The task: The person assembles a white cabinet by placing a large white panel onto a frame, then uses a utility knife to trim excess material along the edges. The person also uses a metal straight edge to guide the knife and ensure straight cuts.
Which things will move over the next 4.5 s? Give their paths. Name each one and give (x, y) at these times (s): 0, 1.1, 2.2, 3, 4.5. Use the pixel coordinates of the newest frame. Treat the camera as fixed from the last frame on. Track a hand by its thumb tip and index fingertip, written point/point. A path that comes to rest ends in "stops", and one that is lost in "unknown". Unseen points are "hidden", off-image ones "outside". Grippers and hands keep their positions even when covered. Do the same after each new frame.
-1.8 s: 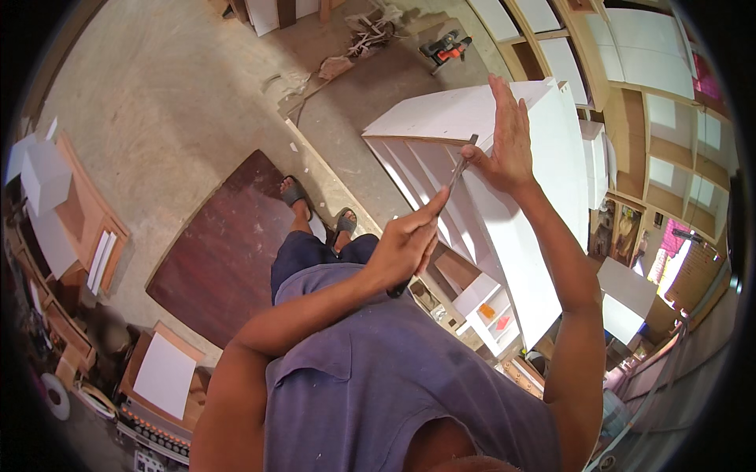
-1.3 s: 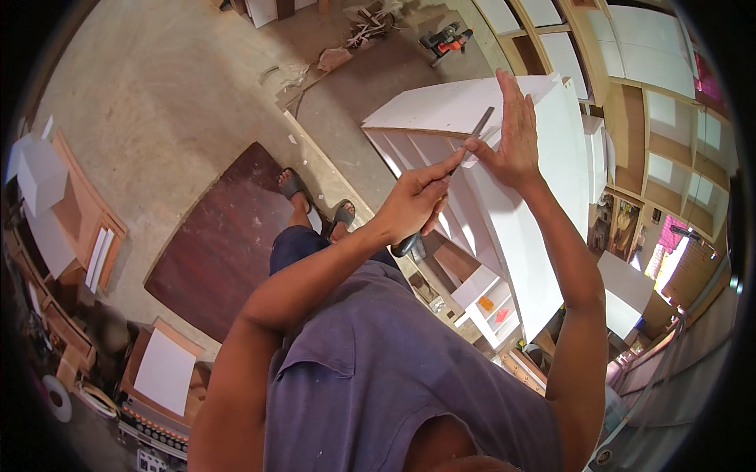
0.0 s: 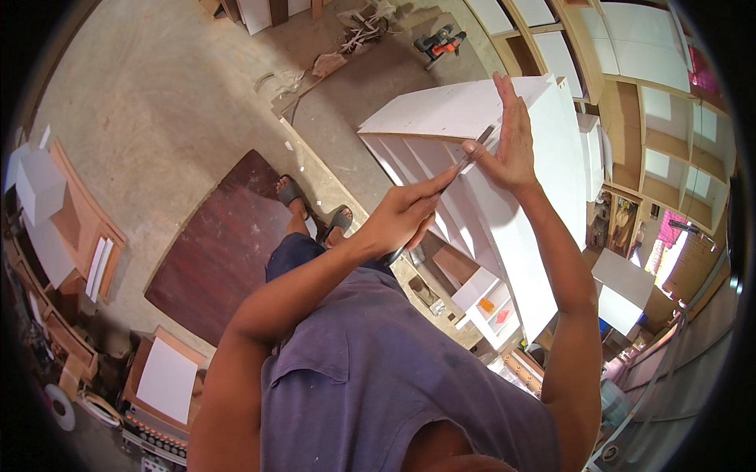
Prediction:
metal file with black and yellow handle: (443, 189) (451, 181) (379, 198) (433, 207) (448, 185)
left hand: (432, 201)/(451, 170) (448, 195)/(469, 164) (386, 197)/(402, 172) (427, 220)/(441, 186) (445, 191)/(466, 159)
right hand: (463, 141)/(505, 78) (483, 127)/(518, 79) (472, 158)/(487, 108) (477, 138)/(497, 97) (489, 124)/(524, 83)

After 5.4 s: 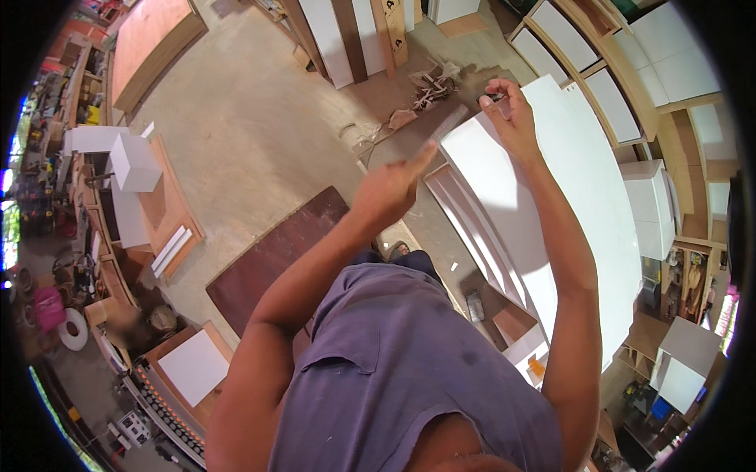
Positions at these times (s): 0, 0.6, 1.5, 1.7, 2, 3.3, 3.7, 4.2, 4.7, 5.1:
metal file with black and yellow handle: (423, 156) (419, 154) (362, 167) (397, 161) (430, 149) (355, 176) (342, 192) (423, 299) (530, 369) (550, 351)
yellow and black utility knife: hidden hidden hidden hidden hidden hidden hidden (541, 347) (541, 347) (526, 331)
left hand: (411, 173)/(430, 143) (421, 152)/(437, 136) (361, 167)/(373, 154) (393, 165)/(409, 143) (409, 170)/(432, 144) (355, 174)/(366, 157) (344, 187)/(355, 173) (425, 295)/(438, 288) (530, 374)/(533, 364) (536, 338)/(536, 329)
right hand: (483, 97)/(491, 86) (484, 96)/(498, 82) (443, 160)/(446, 139) (445, 155)/(454, 134) (494, 136)/(516, 130) (425, 137)/(449, 109) (522, 285)/(551, 265) (555, 394)/(560, 391) (368, 397)/(358, 399) (414, 426)/(396, 415)

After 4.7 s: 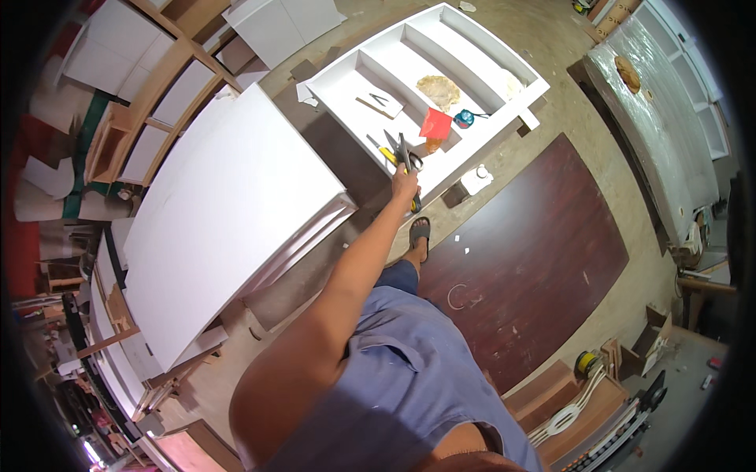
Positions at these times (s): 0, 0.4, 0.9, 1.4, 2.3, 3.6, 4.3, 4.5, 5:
metal file with black and yellow handle: (409, 172) (395, 136) stops
yellow and black utility knife: (384, 151) (387, 165) (381, 158) (385, 106) (344, 320) (251, 364) (205, 397) (198, 395) (270, 340)
left hand: (415, 172)/(407, 164) (395, 148)/(387, 148) (391, 156)/(385, 160) (404, 109)/(400, 102) (310, 328)/(304, 323) (207, 328)/(195, 324) (169, 377)/(164, 375) (173, 372)/(166, 368) (243, 300)/(227, 290)
right hand: (460, 362)/(474, 362) (496, 324)/(486, 335) (524, 253)/(512, 269) (489, 168)/(483, 180) (438, 255)/(420, 267) (208, 211)/(194, 204) (216, 204)/(201, 194) (213, 205)/(197, 198) (205, 217)/(188, 210)

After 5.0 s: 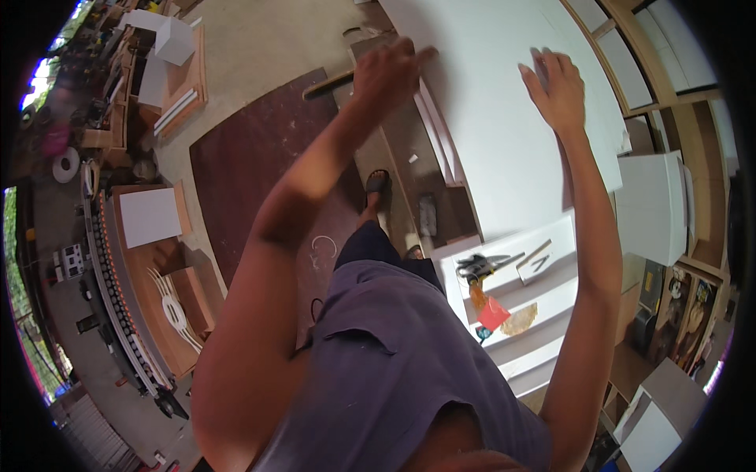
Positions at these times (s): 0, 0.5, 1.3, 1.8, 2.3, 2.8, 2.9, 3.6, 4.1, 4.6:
yellow and black utility knife: (351, 77) (400, 240) outside outside (391, 168) (396, 210) (380, 162) (353, 71) (339, 27) (429, 264)
left hand: (413, 67)/(431, 52) (471, 227)/(488, 210) outside outside (455, 178)/(475, 163) (467, 191)/(479, 171) (452, 138)/(460, 115) outside outside (482, 267)/(497, 260)
right hand: (526, 68)/(540, 52) (528, 69)/(540, 55) (539, 84)/(550, 74) (536, 82)/(548, 70) (529, 70)/(541, 55) (530, 71)/(543, 56) (531, 74)/(544, 60) (543, 91)/(551, 75) (532, 75)/(543, 57) (532, 69)/(546, 54)

